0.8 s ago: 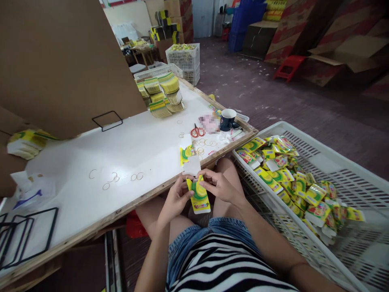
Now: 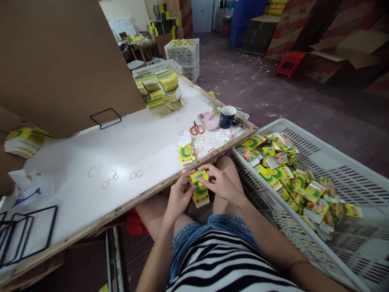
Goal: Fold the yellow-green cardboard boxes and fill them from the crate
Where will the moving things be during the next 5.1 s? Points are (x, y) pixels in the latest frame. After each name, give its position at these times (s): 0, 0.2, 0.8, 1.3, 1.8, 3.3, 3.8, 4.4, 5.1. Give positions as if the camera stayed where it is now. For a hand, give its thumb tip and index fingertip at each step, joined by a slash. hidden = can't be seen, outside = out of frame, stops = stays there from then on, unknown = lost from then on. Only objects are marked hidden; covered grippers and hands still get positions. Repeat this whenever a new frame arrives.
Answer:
yellow-green cardboard box: (199, 188) (200, 189) (209, 186) hidden hidden hidden hidden hidden hidden
yellow-green cardboard box: (187, 151) (187, 151) (187, 151) (188, 149) (188, 150) (198, 181) (201, 178) (200, 187) (204, 191)
left hand: (199, 186)/(195, 172) (199, 186)/(196, 172) (209, 182)/(206, 172) (188, 155)/(181, 151) (189, 155)/(181, 152) (194, 175)/(196, 169) (200, 184)/(187, 164) (198, 191)/(194, 169) (201, 199)/(197, 178)
right hand: (202, 181)/(198, 171) (203, 180)/(200, 172) (211, 172)/(210, 172) (228, 169)/(228, 170) (216, 171)/(217, 170) (202, 174)/(202, 167) (205, 175)/(206, 161) (206, 179)/(200, 178) (207, 180)/(206, 179)

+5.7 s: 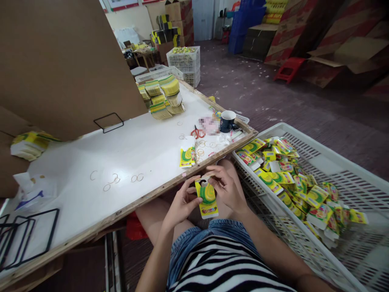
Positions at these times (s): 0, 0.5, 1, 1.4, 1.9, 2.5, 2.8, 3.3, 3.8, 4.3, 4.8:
yellow-green cardboard box: (207, 197) (202, 191) (201, 191) (201, 190) (200, 190) (210, 188) (218, 184) (253, 155) (287, 185) stops
yellow-green cardboard box: (187, 155) (187, 155) (187, 155) (187, 155) (187, 155) (187, 155) (187, 155) (187, 155) (188, 152) (198, 161) (204, 189)
left hand: (204, 199)/(199, 177) (199, 193)/(196, 175) (199, 192)/(195, 174) (198, 193)/(196, 174) (197, 194)/(196, 174) (209, 178)/(212, 174) (222, 173)/(223, 170) (203, 154)/(201, 146) (190, 158)/(184, 152) (196, 170)/(198, 166) (204, 186)/(213, 185)
right hand: (210, 179)/(205, 171) (204, 186)/(201, 174) (204, 184)/(203, 174) (206, 181)/(204, 172) (204, 182)/(201, 175) (215, 176)/(215, 175) (226, 172)/(227, 172) (264, 162)/(266, 163) (224, 168)/(226, 169) (203, 174)/(204, 158) (205, 177)/(209, 173)

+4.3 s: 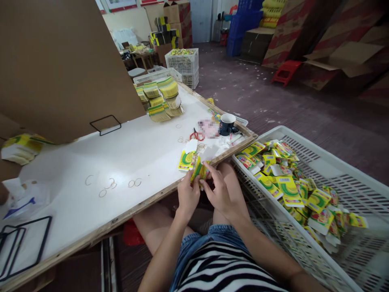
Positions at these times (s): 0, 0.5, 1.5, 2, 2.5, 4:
yellow-green cardboard box: (199, 170) (207, 200) (201, 195) (201, 194) (200, 192) (203, 200)
left hand: (197, 176)/(198, 172) (206, 193)/(214, 192) (201, 189)/(205, 188) (203, 193)/(204, 184) (200, 188)/(198, 184) (200, 195)/(201, 182)
right hand: (204, 181)/(204, 164) (206, 184)/(210, 179) (202, 188)/(199, 188) (204, 185)/(198, 186) (203, 185)/(204, 188) (206, 193)/(203, 181)

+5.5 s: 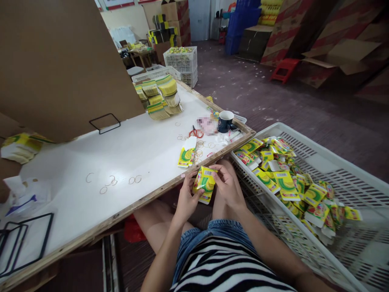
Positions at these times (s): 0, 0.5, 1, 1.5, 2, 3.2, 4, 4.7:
yellow-green cardboard box: (205, 183) (204, 186) (210, 186) (287, 169) hidden hidden hidden hidden
yellow-green cardboard box: (187, 154) (187, 154) (187, 154) (187, 152) (189, 150) (185, 156) (210, 180) (201, 184)
left hand: (205, 189)/(198, 173) (201, 183)/(196, 169) (208, 184)/(208, 176) (188, 160)/(179, 155) (187, 162)/(182, 159) (181, 165)/(179, 166) (209, 191)/(209, 186) (200, 181)/(201, 182)
right hand: (211, 173)/(210, 169) (205, 179)/(204, 171) (213, 176)/(212, 174) (258, 161)/(258, 162) (227, 166)/(227, 167) (214, 173)/(213, 165) (206, 179)/(210, 175) (206, 180)/(204, 183)

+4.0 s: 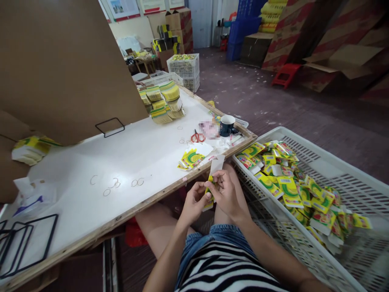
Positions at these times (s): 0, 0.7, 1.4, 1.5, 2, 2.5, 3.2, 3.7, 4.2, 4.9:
yellow-green cardboard box: (211, 183) (203, 187) (206, 191) (207, 194) (208, 195) (204, 194) (204, 196) (208, 197) hidden hidden
left hand: (211, 194)/(211, 189) (202, 184)/(203, 185) (206, 195)/(201, 176) (207, 196)/(201, 179) (206, 194)/(197, 177) (203, 192)/(201, 179) (204, 192)/(202, 178) (207, 191)/(204, 178) (197, 163)/(190, 152) (188, 168)/(190, 166)
right hand: (208, 182)/(212, 178) (208, 183)/(206, 187) (211, 182)/(208, 170) (210, 183)/(206, 174) (211, 179)/(208, 171) (206, 189)/(203, 176) (207, 189)/(206, 178) (211, 182)/(206, 177) (258, 167)/(260, 160) (202, 169)/(200, 156)

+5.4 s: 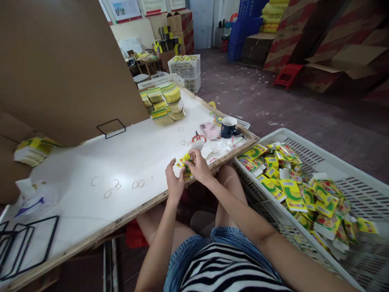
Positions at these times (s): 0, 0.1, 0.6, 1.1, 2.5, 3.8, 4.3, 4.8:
yellow-green cardboard box: (188, 165) (188, 164) (195, 185) (202, 191) (205, 197) hidden hidden hidden
yellow-green cardboard box: hidden hidden (187, 160) (187, 160) (187, 160) (193, 161) (191, 167) (202, 199)
left hand: (183, 166)/(177, 159) (184, 166)/(184, 160) (192, 178)/(196, 177) (200, 193)/(196, 175) (206, 195)/(204, 179) (189, 163)/(187, 159) (187, 169)/(181, 168) (197, 193)/(205, 192)
right hand: (187, 161)/(188, 154) (186, 164)/(189, 157) (200, 178)/(200, 175) (206, 182)/(205, 173) (208, 188)/(207, 180) unknown

